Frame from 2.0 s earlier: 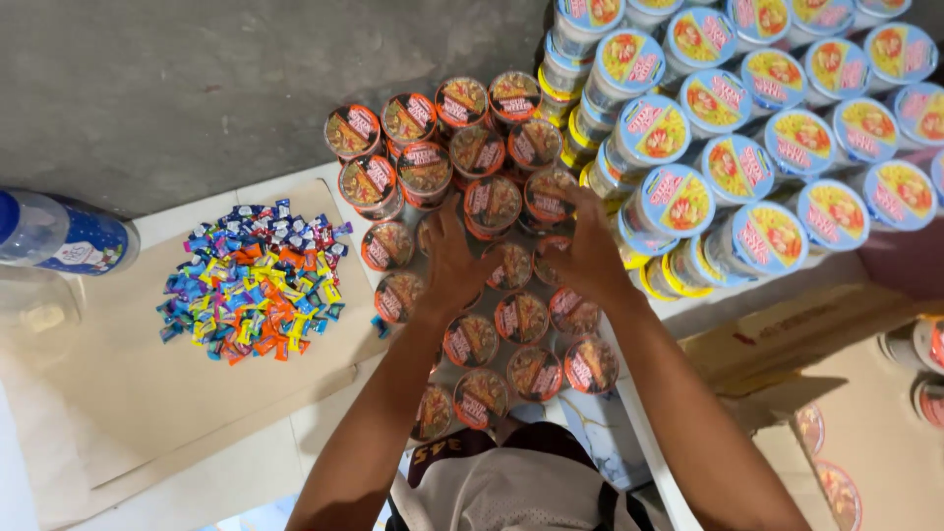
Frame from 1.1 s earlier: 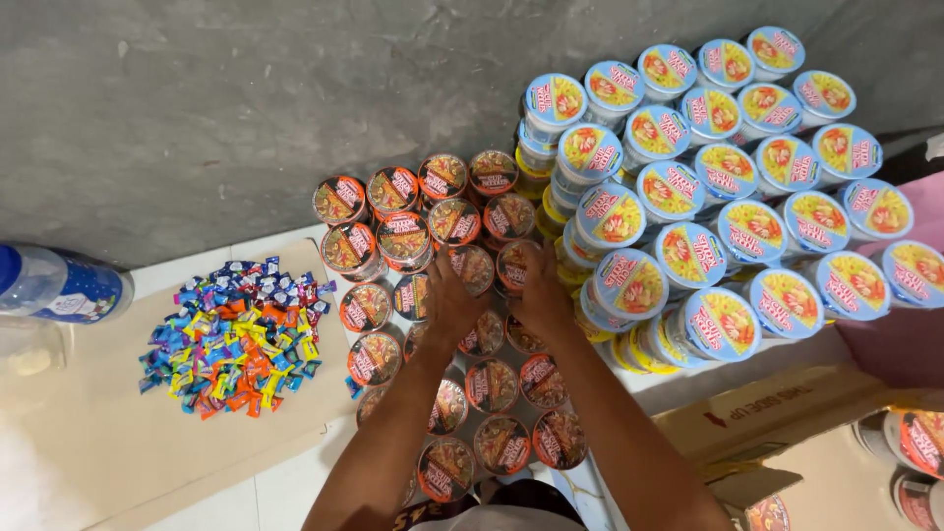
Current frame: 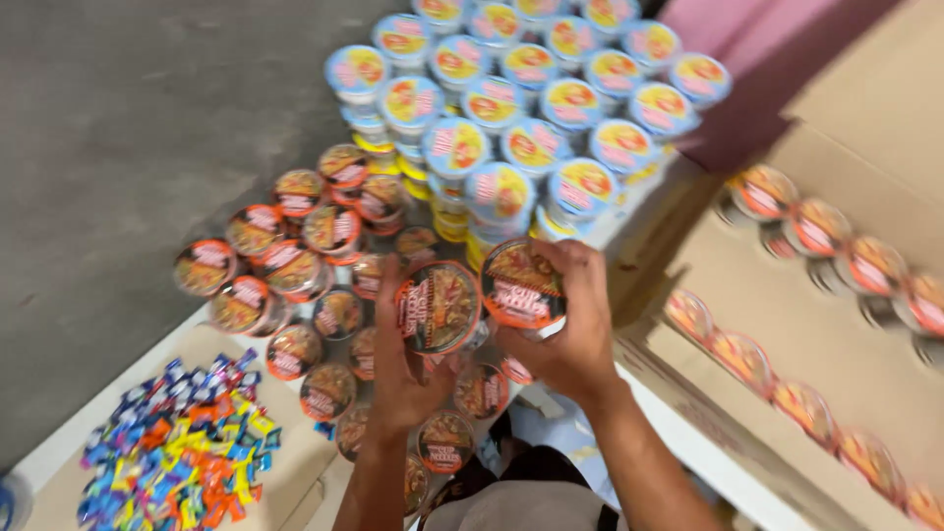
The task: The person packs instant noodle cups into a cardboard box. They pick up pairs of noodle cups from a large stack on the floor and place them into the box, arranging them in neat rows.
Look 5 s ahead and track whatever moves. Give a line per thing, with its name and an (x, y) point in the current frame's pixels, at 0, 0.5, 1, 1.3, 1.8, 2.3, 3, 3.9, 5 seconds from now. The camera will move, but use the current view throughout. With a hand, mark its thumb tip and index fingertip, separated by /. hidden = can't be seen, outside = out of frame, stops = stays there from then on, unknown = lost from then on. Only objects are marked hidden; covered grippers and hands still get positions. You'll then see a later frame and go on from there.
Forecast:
orange-lidded noodle cup: (438, 307) (690, 364) (863, 368) (921, 360) (787, 270) (754, 252) (756, 252) (758, 252) (755, 245)
orange-lidded noodle cup: (524, 285) (811, 369) outside outside (880, 321) (817, 293) (811, 290) (806, 283) (804, 279)
left hand: (459, 348)/(392, 260) (690, 434)/(694, 273) (846, 427)/(891, 305) (888, 413)/outside (768, 307)/(805, 232) (748, 285)/(753, 223) (738, 282)/(771, 210) (731, 274)/(776, 210) (738, 274)/(768, 209)
right hand: (495, 324)/(537, 249) (747, 393)/(888, 327) (898, 424)/outside (939, 405)/outside (849, 355)/(911, 288) (785, 324)/(841, 266) (778, 311)/(836, 278) (772, 304)/(832, 284) (771, 310)/(836, 286)

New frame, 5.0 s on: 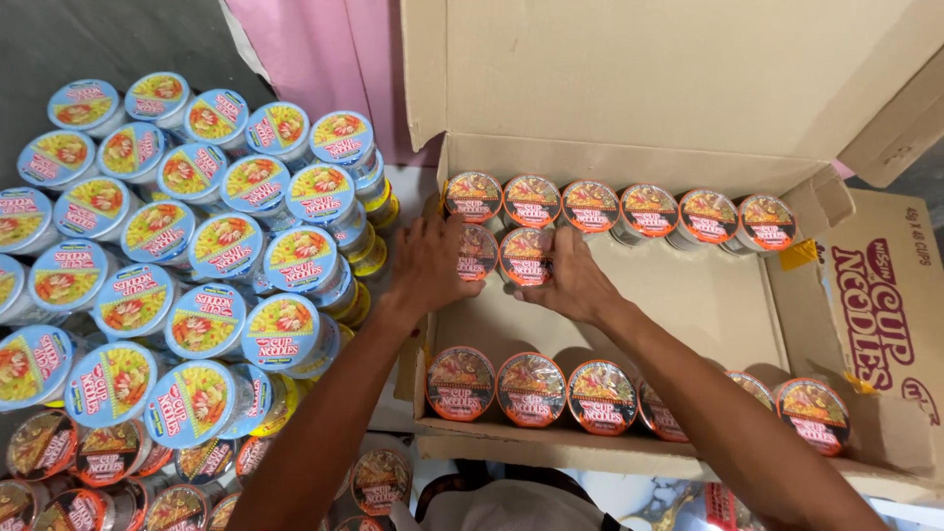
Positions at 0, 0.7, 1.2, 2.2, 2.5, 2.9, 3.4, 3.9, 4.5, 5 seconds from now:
left hand: (475, 285)/(458, 217) (452, 235)/(461, 229) (689, 405)/(666, 292) outside outside outside outside outside outside outside
right hand: (519, 300)/(551, 248) (546, 282)/(562, 228) (602, 245)/(594, 272) (212, 524)/(171, 487) outside outside outside outside outside outside

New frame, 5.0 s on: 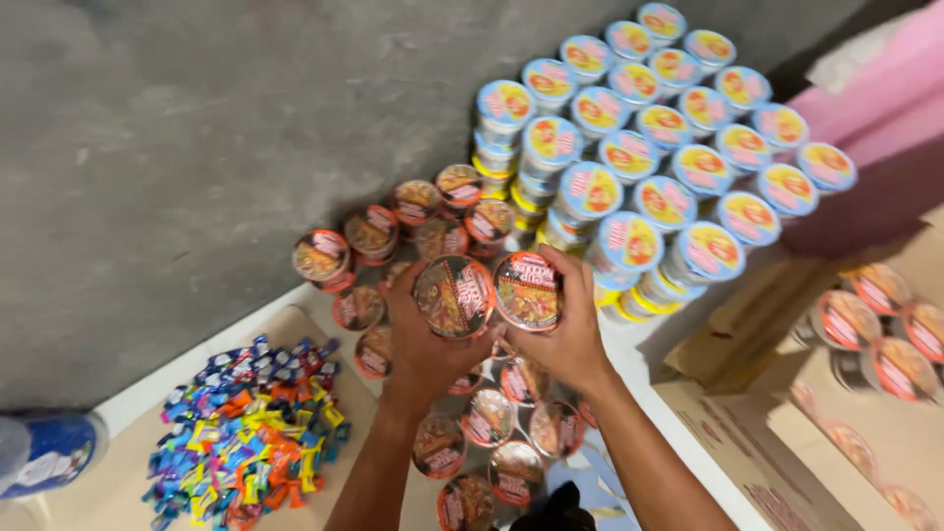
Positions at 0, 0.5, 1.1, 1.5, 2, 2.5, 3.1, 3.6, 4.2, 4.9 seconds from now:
orange-lidded noodle cup: (453, 296) (622, 297) (874, 400) outside outside outside outside outside outside outside
orange-lidded noodle cup: (528, 291) (714, 322) outside outside outside outside outside outside outside outside
left hand: (495, 323)/(421, 258) (665, 346)/(624, 255) (912, 466)/(923, 354) outside outside outside outside outside (903, 421)/outside (907, 426)/outside
right hand: (503, 323)/(547, 248) (695, 371)/(797, 283) (902, 512)/outside outside outside outside outside outside outside outside

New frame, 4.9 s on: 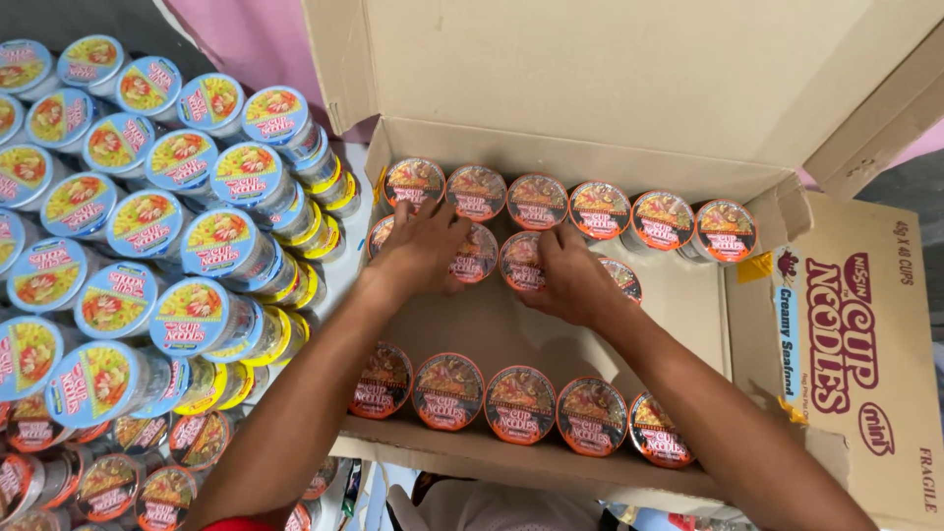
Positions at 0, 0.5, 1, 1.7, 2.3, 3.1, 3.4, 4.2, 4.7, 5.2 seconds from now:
orange-lidded noodle cup: (614, 285) (604, 290) (599, 272) (590, 258) (591, 260) (592, 247) stops
orange-lidded noodle cup: (15, 419) (15, 419) (15, 419) (15, 419) (15, 419) (15, 419) (15, 419) (15, 419) (15, 419) outside
left hand: (456, 288)/(463, 233) (493, 300)/(506, 250) (555, 276)/(556, 216) (554, 272)/(550, 214) (563, 279)/(558, 212) (413, 423)/(389, 324) outside/(229, 475) outside outside (18, 475)/outside
right hand: (522, 294)/(539, 241) (579, 303)/(610, 255) (598, 312)/(609, 238) (579, 284)/(615, 236) (578, 302)/(620, 238) (396, 322)/(382, 275) (235, 455)/(173, 410) outside (52, 478)/outside (17, 453)/outside

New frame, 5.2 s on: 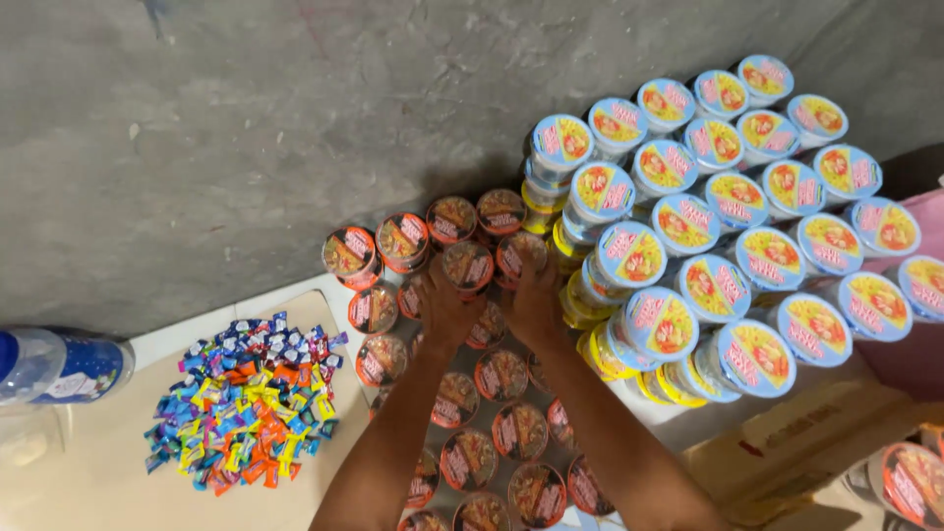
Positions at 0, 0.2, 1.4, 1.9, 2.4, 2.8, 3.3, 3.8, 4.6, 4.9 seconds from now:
orange-lidded noodle cup: (466, 267) (468, 263) (593, 462) outside outside outside outside outside outside outside
orange-lidded noodle cup: (521, 257) (525, 255) (681, 434) outside outside outside outside outside outside outside
left hand: (484, 298)/(438, 252) (485, 293)/(433, 248) (611, 527)/(549, 409) outside outside outside outside outside outside outside
right hand: (504, 290)/(527, 244) (500, 289)/(525, 244) (637, 465)/(743, 422) outside outside outside outside outside outside outside

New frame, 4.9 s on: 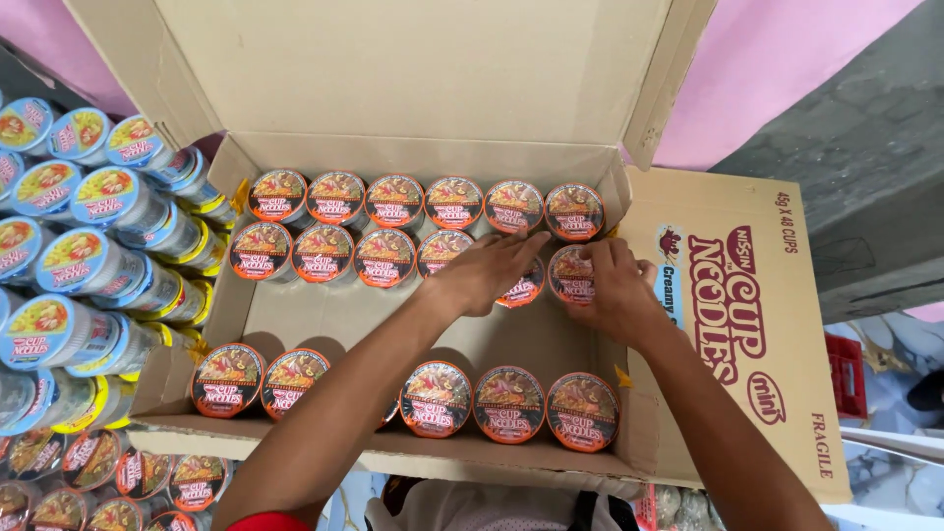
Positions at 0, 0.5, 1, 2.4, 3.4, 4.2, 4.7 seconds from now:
left hand: (490, 290)/(544, 233) (527, 307)/(517, 230) (519, 303)/(515, 233) (545, 302)/(528, 231) (529, 299)/(531, 229) (479, 260)/(497, 226) (109, 464)/(107, 454)
right hand: (569, 311)/(586, 256) (569, 308)/(598, 258) (571, 299)/(600, 255) (544, 271)/(562, 221) (559, 296)/(578, 250) (530, 312)/(528, 248) (248, 389)/(292, 416)

